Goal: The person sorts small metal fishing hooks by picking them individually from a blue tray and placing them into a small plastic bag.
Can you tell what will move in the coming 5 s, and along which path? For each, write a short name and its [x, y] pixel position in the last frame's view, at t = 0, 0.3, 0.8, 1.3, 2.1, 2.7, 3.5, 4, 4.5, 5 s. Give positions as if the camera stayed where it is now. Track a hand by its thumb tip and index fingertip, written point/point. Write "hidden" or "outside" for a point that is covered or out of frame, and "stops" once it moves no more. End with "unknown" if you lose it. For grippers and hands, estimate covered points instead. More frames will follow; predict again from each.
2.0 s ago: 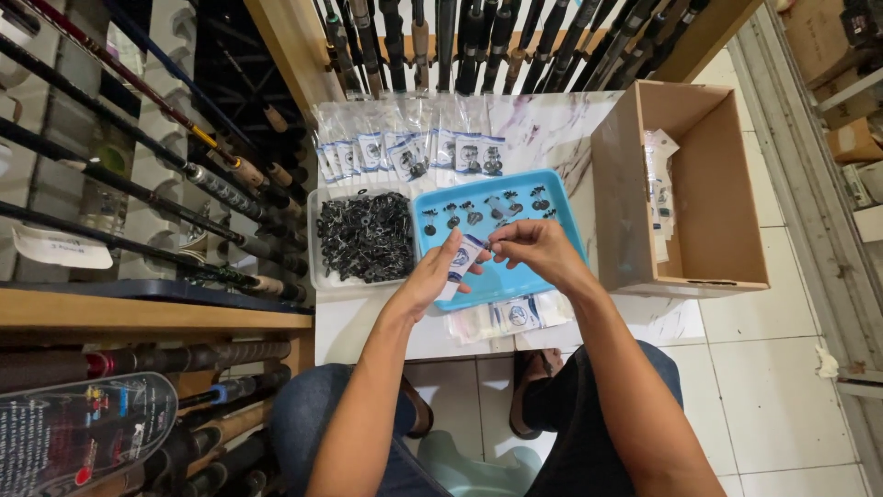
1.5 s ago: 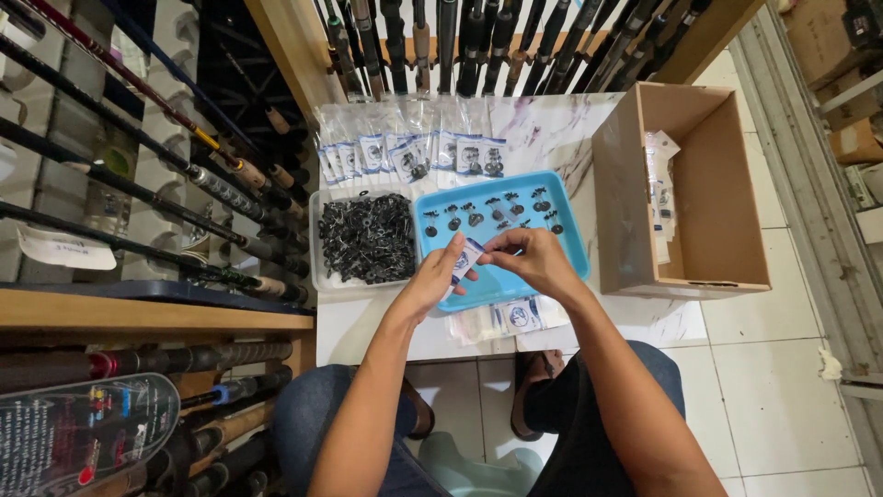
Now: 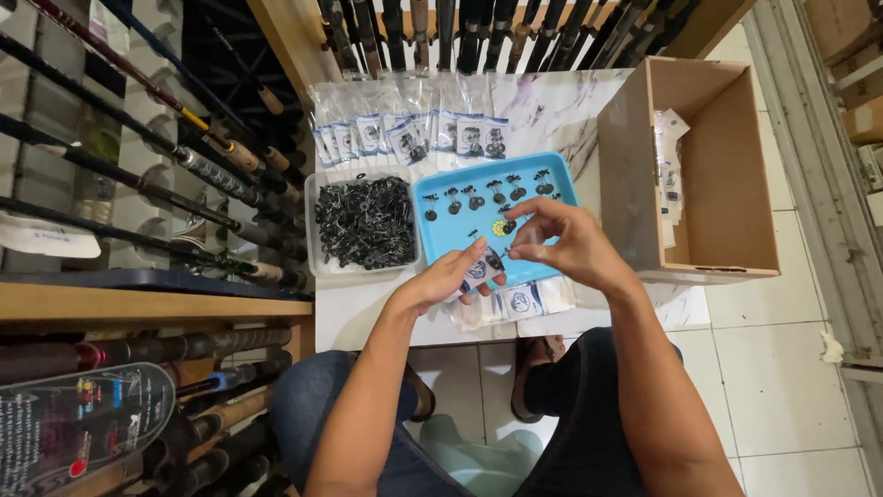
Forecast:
small plastic bag with blue-white label: [479, 272] [476, 269] [470, 268] [460, 264] [461, 264] [479, 233] [464, 264] [448, 242] [450, 254] [467, 265]
small black metal ringed hook: [495, 262] [485, 259] [478, 259] [465, 257] hidden hidden hidden hidden hidden hidden
small black metal ringed hook: hidden hidden hidden hidden hidden hidden hidden [480, 243] [495, 234] [511, 223]
left hand: [490, 238]/[503, 274] [486, 234]/[500, 270] [479, 229]/[497, 268] [471, 223]/[487, 254] [470, 220]/[497, 255] [453, 327]/[518, 283] [454, 219]/[470, 219] [439, 203]/[477, 231] [437, 213]/[481, 231] [470, 224]/[494, 254]
right hand: [510, 260]/[501, 216] [507, 252]/[498, 200] [509, 248]/[500, 186] [511, 230]/[494, 188] [491, 241]/[505, 184] [525, 205]/[525, 204] [491, 231]/[492, 223] [500, 228]/[484, 207] [479, 250]/[464, 224] [527, 199]/[527, 194]

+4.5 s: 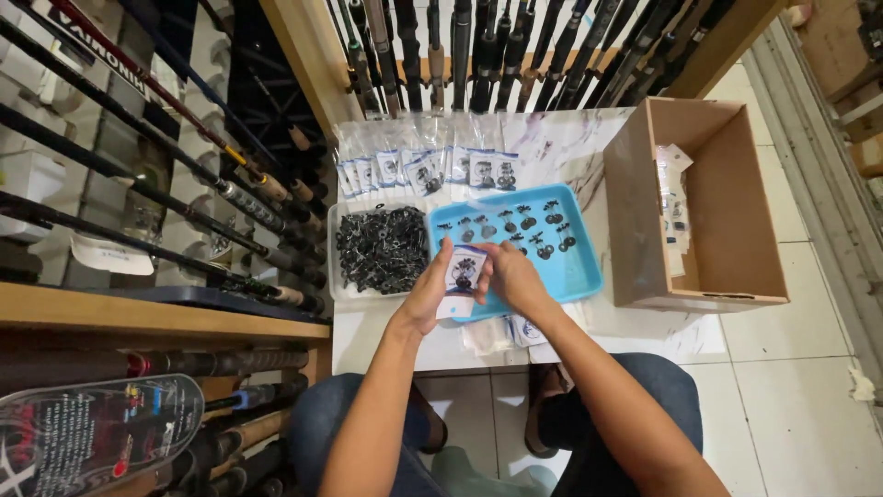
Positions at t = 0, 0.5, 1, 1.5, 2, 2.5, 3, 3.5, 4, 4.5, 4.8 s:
small plastic bag with blue-white label: [462, 277] [476, 288] [479, 295] [472, 293] [469, 288] [467, 289] [483, 203] [448, 170] stops
small black metal ringed hook: [505, 260] [520, 250] [505, 273] [484, 285] hidden hidden hidden hidden hidden hidden hidden
left hand: [450, 239]/[492, 257] [481, 250]/[504, 279] [488, 254]/[503, 297] [484, 253]/[499, 293] [477, 247]/[494, 284] [489, 256]/[493, 259] [417, 227]/[421, 212] [404, 225]/[409, 211] [410, 227]/[417, 215] [421, 233]/[429, 221] [424, 233]/[432, 221]
right hand: [490, 277]/[476, 252] [535, 227]/[535, 223] [517, 263]/[512, 228] [511, 267]/[489, 230] [518, 276]/[488, 224] [495, 265]/[496, 213] [496, 201]/[501, 204] [461, 167]/[459, 153] [513, 267]/[517, 266] [539, 349]/[532, 339] [522, 330]/[526, 330]

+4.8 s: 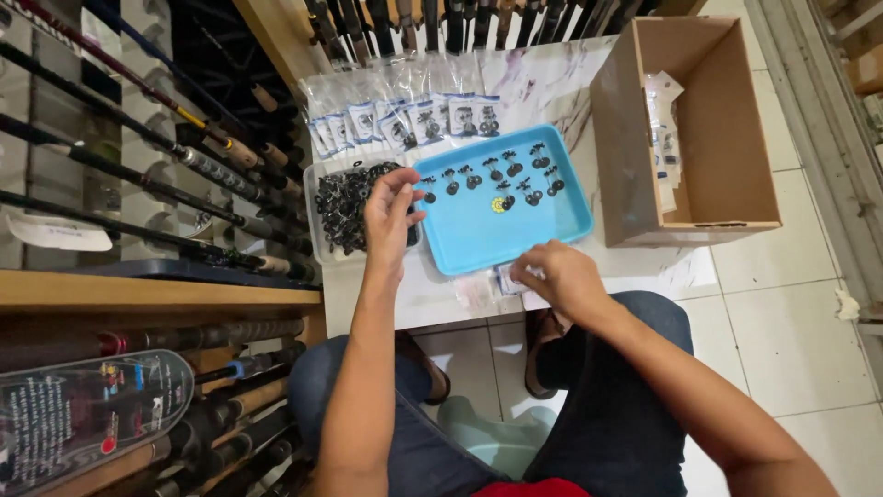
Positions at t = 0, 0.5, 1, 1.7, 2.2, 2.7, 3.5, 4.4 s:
small plastic bag with blue-white label: [513, 280] [462, 222] [477, 252] [471, 247] [447, 227] [447, 227] [449, 227] [460, 239]
left hand: [406, 186]/[413, 173] [470, 209]/[481, 194] [499, 238]/[501, 217] [474, 210]/[495, 243] [441, 191]/[471, 218] [441, 190]/[472, 219] [444, 190]/[473, 219] [458, 194]/[492, 232]
right hand: [515, 278]/[519, 277] [471, 219]/[477, 199] [508, 218]/[503, 194] [511, 206]/[508, 205] [506, 204]/[507, 198] [506, 220]/[512, 205] [517, 209]/[510, 195] [512, 204]/[510, 192]

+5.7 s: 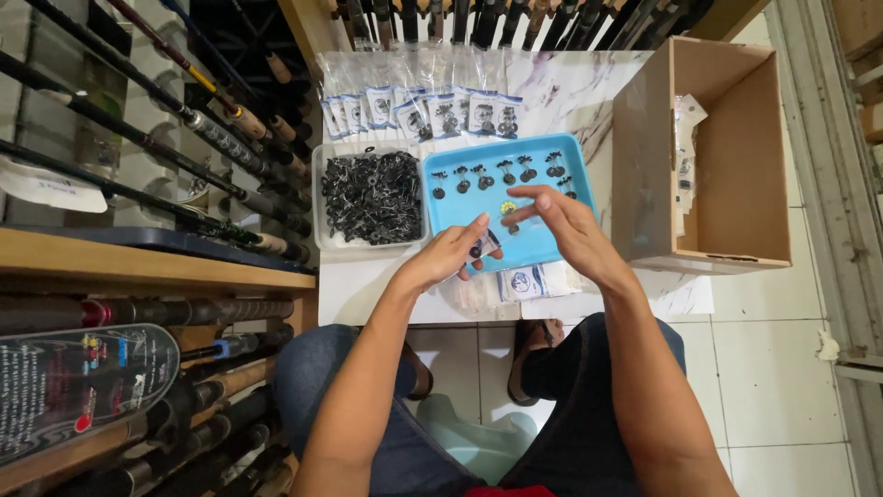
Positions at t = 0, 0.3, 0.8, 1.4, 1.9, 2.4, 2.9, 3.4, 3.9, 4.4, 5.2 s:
small plastic bag with blue-white label: [479, 248] [478, 247] [467, 233] [467, 238] [476, 251] [475, 256] [471, 261] [468, 253] [469, 255] [465, 247] [463, 237]
small black metal ringed hook: hidden hidden [514, 214] [514, 215] [512, 228] [504, 236] [480, 258] [472, 249] hidden hidden hidden
left hand: [492, 214]/[501, 251] [492, 213]/[495, 245] [476, 199]/[488, 235] [477, 198]/[493, 236] [492, 216]/[497, 258] [494, 219]/[499, 267] [494, 217]/[500, 263] [487, 210]/[495, 252] [485, 209]/[498, 251] [477, 203]/[491, 245] [470, 197]/[488, 232]
right hand: [538, 197]/[506, 191] [513, 217]/[487, 203] [508, 234]/[515, 218] [519, 214]/[523, 196] [533, 223]/[522, 211] [528, 226]/[526, 210] [501, 248]/[493, 211] [533, 235]/[497, 190] [496, 249]/[487, 197] [530, 193]/[525, 171] [515, 214]/[505, 202]

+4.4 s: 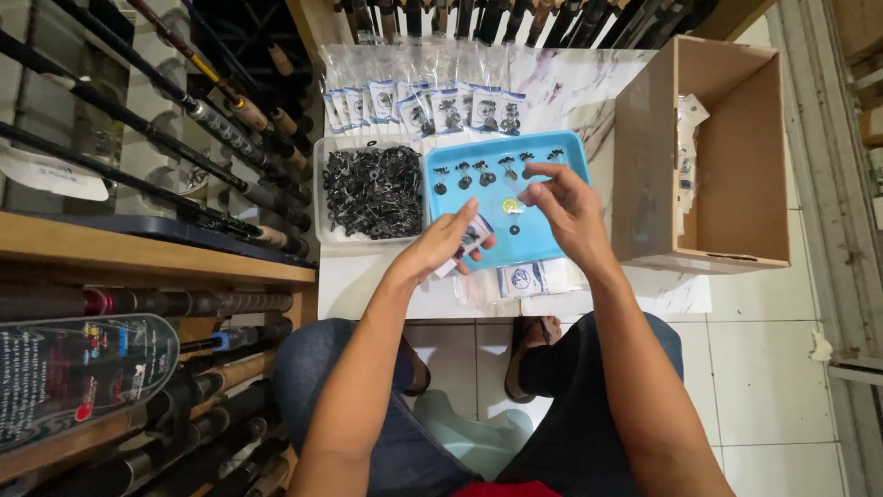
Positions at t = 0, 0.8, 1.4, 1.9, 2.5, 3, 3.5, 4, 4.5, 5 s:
small black metal ringed hook: [515, 229] hidden hidden [497, 228] [486, 232] [467, 234] hidden hidden hidden hidden
left hand: [479, 198]/[492, 241] [471, 192]/[489, 227] [475, 200]/[497, 245] [476, 206]/[494, 254] [476, 207]/[491, 259] [468, 196]/[490, 245] stops
right hand: [533, 189]/[528, 166] [516, 210]/[506, 198] [532, 198]/[540, 181] [513, 224]/[521, 182] [490, 237]/[488, 193] [496, 232]/[484, 186] [477, 239]/[481, 190] [472, 244]/[474, 189] [483, 236]/[492, 192] [490, 218]/[504, 219]

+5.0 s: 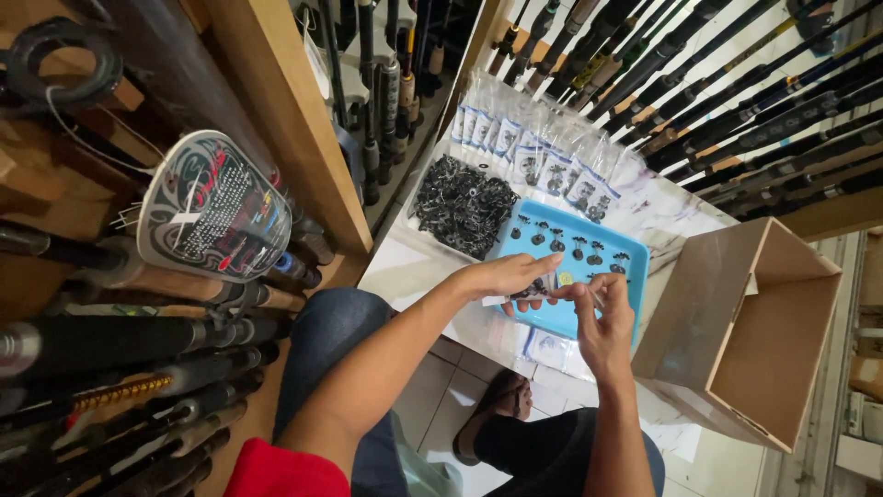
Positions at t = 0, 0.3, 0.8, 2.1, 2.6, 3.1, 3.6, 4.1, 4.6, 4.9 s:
small plastic bag with blue-white label: [528, 287] [525, 292] [542, 284] [580, 182] stops
small plastic bag with blue-white label: hidden hidden [577, 345] [577, 345] [554, 345] [557, 346] [569, 288] [608, 301] [608, 326] [582, 312]
left hand: [560, 256]/[552, 301] [561, 262]/[548, 302] [569, 268]/[574, 268] [498, 177]/[505, 168] [509, 188]/[518, 179] [512, 190]/[523, 182] [567, 253]/[582, 257] [579, 285]/[584, 302] [584, 278]/[593, 322] [579, 280]/[574, 321]
right hand: [579, 284]/[588, 291] [572, 282]/[578, 288] [572, 284]/[592, 263] [614, 175]/[625, 166] [549, 374]/[549, 356] [547, 370]/[560, 365] [547, 288]/[556, 288] [614, 292]/[604, 286] [614, 300]/[640, 268] [605, 299]/[621, 275]

